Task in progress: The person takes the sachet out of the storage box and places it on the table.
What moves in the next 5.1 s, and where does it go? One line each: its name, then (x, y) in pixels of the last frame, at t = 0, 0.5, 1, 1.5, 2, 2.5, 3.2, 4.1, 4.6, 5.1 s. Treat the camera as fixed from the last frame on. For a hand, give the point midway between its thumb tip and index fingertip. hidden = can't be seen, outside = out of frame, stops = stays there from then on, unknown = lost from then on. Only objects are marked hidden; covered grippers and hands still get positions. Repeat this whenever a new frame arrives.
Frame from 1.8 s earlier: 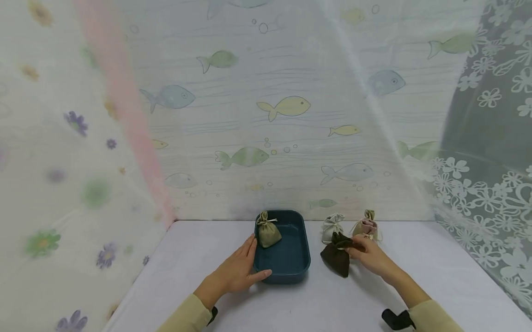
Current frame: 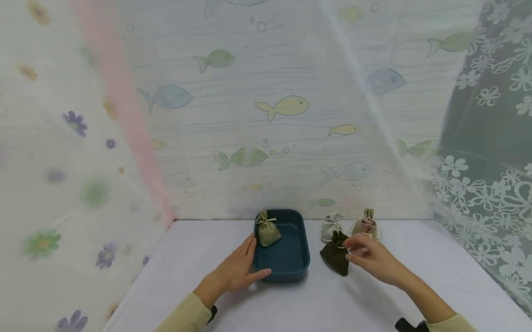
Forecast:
right hand: (342, 249) (324, 250) (307, 248) (290, 239) (281, 226) (276, 218) (272, 220) (267, 226) stops

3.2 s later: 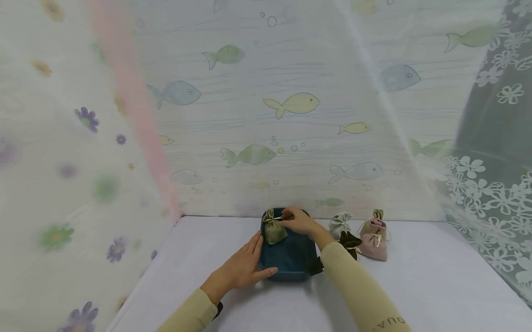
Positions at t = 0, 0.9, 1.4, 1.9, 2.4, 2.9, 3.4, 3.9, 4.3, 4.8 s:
olive green drawstring sachet: (274, 229) (275, 233) (274, 231) (277, 227) (288, 228) (300, 240) (316, 259) (332, 271) (348, 281) (362, 286)
right hand: (278, 218) (274, 224) (275, 226) (275, 222) (286, 224) (303, 234) (318, 250) (334, 264) (348, 271) (361, 274)

